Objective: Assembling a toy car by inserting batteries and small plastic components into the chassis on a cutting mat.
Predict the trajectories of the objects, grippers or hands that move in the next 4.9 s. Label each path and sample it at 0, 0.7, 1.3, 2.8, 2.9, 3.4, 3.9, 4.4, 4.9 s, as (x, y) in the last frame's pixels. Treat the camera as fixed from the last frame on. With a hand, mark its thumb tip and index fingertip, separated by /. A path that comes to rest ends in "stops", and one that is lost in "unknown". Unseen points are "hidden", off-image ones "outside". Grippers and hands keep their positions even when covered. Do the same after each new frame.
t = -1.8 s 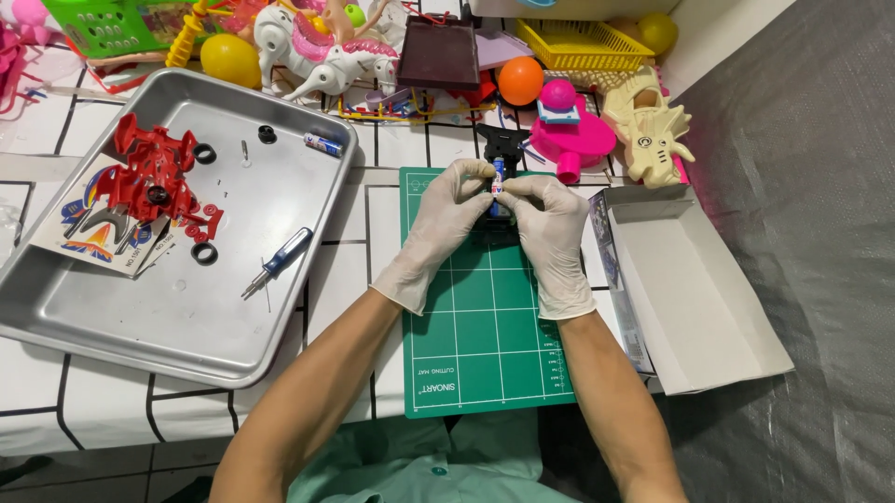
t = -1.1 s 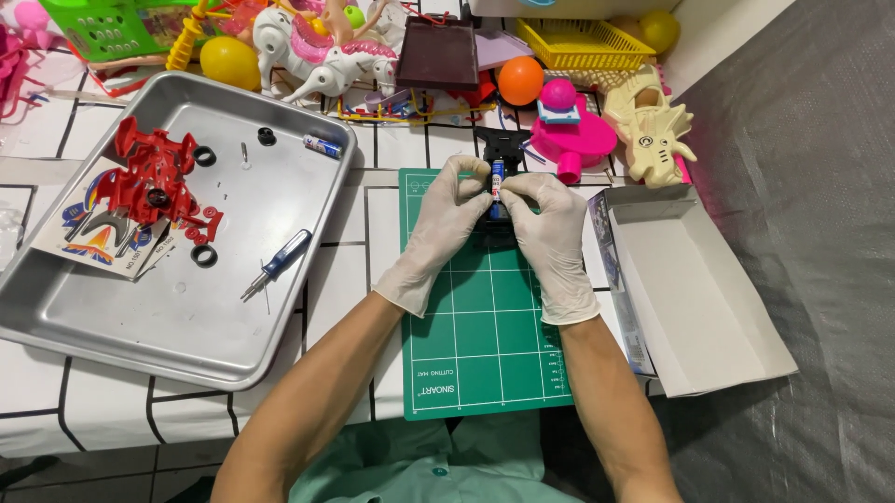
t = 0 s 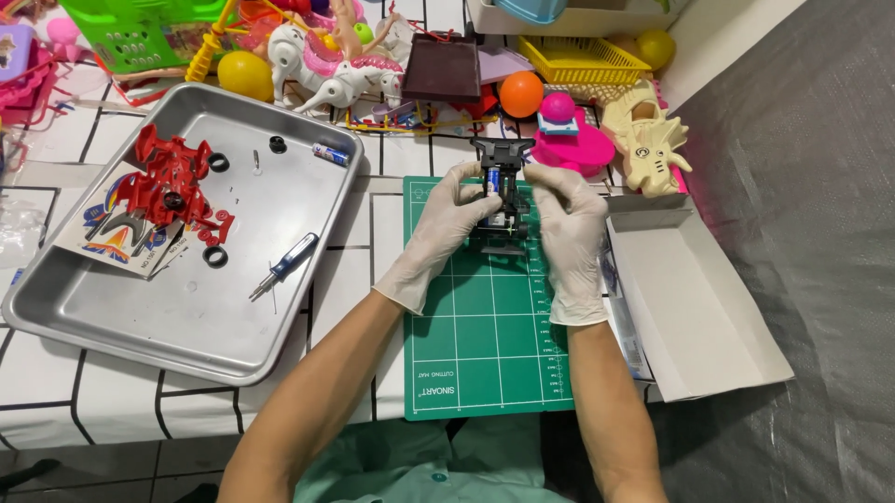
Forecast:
blue and white AA battery: (330, 154) (330, 154) (330, 154) hidden hidden (363, 139) (536, 159) (514, 179) (508, 189)
left hand: (505, 204)/(493, 167) (511, 205)/(500, 174) (508, 202)/(499, 173) (506, 180)/(491, 165) (505, 179)/(490, 164) (496, 190)/(484, 167) (506, 193)/(495, 170) stops
right hand: (533, 180)/(526, 163) (514, 190)/(527, 163) (514, 193)/(525, 167) (337, 167)/(336, 149) (335, 162)/(331, 147) (366, 136)/(356, 103) (542, 151)/(560, 130) (513, 171)/(524, 155) (507, 182)/(513, 168)

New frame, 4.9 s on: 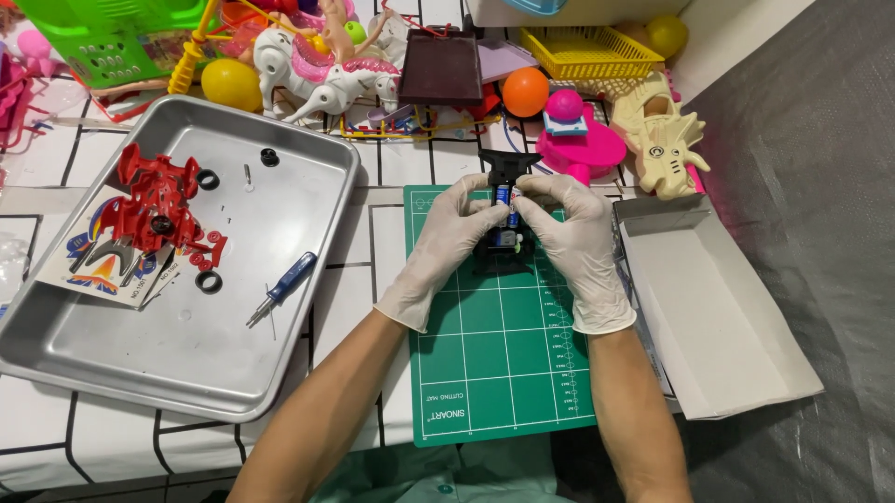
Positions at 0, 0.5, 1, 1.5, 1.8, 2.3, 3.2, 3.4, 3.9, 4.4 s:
left hand: (513, 213)/(508, 181) (516, 218)/(512, 187) (529, 229)/(512, 187) (529, 230)/(502, 180) (525, 234)/(503, 181) (531, 235)/(508, 180) stops
right hand: (513, 198)/(519, 183) (518, 201)/(530, 182) (511, 207)/(557, 136) (511, 211)/(544, 139) (506, 214)/(540, 139) (511, 212)/(551, 133) stops

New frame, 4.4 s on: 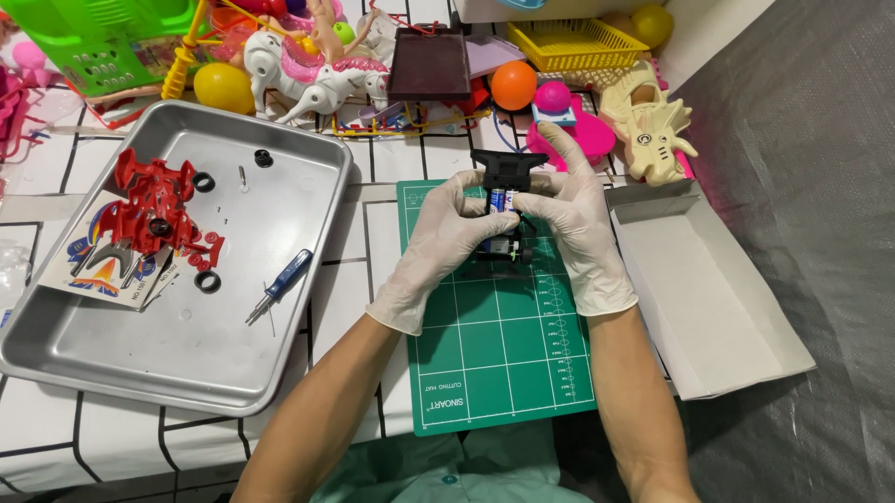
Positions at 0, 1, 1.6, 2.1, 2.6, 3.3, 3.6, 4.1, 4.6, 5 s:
right hand: (506, 201)/(541, 120) (508, 196)/(515, 125) stops

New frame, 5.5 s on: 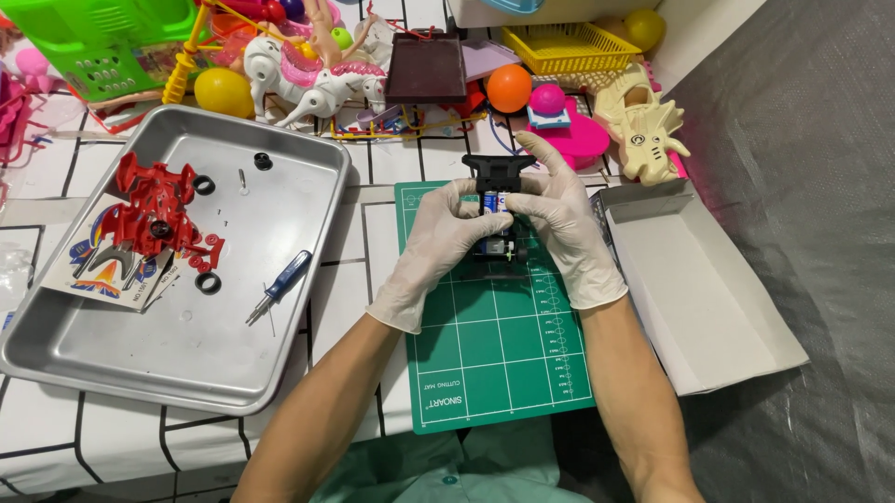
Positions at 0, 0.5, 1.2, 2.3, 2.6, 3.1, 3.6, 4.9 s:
black toy car chassis: (496, 215) (495, 215) (494, 215) (492, 215) (495, 214) (501, 214) (484, 204) (472, 204)
blue and white AA battery: (489, 208) (488, 207) (486, 205) (485, 207) (488, 206) (493, 207) (474, 194) (468, 195)
blue and white AA battery: (502, 208) (500, 207) (498, 205) (497, 207) (501, 206) (506, 207) (488, 192) (489, 199)
left hand: (519, 225)/(505, 195) (517, 225)/(502, 193) (516, 222)/(500, 193) (516, 225)/(500, 194) (516, 224)/(500, 193) (521, 226)/(503, 190) (503, 200)/(487, 188) (454, 178)/(460, 176)
right hand: (497, 202)/(516, 131) (499, 203)/(521, 134) (495, 200)/(517, 133) (496, 203)/(516, 136) (495, 201)/(513, 131) (502, 202)/(511, 129) (504, 188)/(512, 137) (486, 183)/(504, 180)

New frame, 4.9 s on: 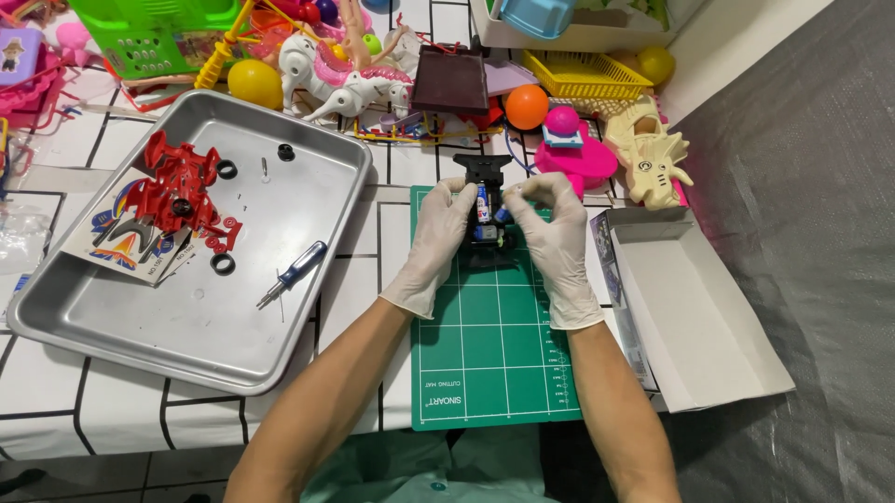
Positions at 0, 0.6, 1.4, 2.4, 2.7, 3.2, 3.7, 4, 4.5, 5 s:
black toy car chassis: (485, 212) (487, 216) (509, 206) (465, 193) (467, 195) (481, 206) (491, 217) stops
blue and white AA battery: (482, 204) (490, 205) (316, 230) (275, 225) stops
blue and white AA battery: (505, 208) (487, 234) hidden (302, 223) stops
thin shaft with small gears: hidden hidden hidden (499, 227) (507, 225) (535, 204) (514, 212) (496, 210) stops
left hand: (471, 186)/(475, 185) (480, 187)/(482, 188) (503, 195)/(498, 190) (452, 164)/(451, 159) (458, 165)/(457, 160) (474, 177)/(477, 173) (486, 195)/(491, 190) (494, 197)/(502, 191) (489, 190)/(493, 188) (488, 192)/(493, 189)
right hand: (503, 193)/(520, 191) (482, 221)/(493, 211) (321, 233)/(312, 217) (529, 221)/(506, 204) (513, 233)/(503, 224) (538, 210)/(530, 193) (512, 220)/(510, 203) (503, 212)/(498, 206) stops

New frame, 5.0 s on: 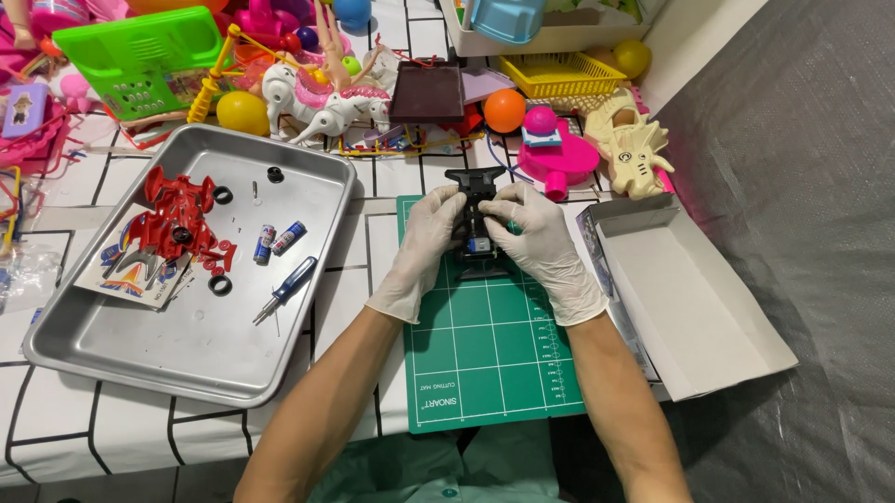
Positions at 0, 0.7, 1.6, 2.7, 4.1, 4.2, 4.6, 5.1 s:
left hand: (467, 195)/(472, 193) (480, 206)/(475, 193) (480, 201)/(478, 189) (494, 207)/(482, 190) (482, 213)/(474, 191) (471, 213)/(464, 193) (478, 217)/(458, 188) (460, 222)/(441, 194)
right hand: (488, 215)/(482, 208) (490, 214)/(484, 206) (495, 214)/(504, 186) (493, 212)/(505, 185) (492, 191)/(495, 171) (455, 202)/(451, 188) (253, 327)/(275, 310) (230, 322)/(234, 317)

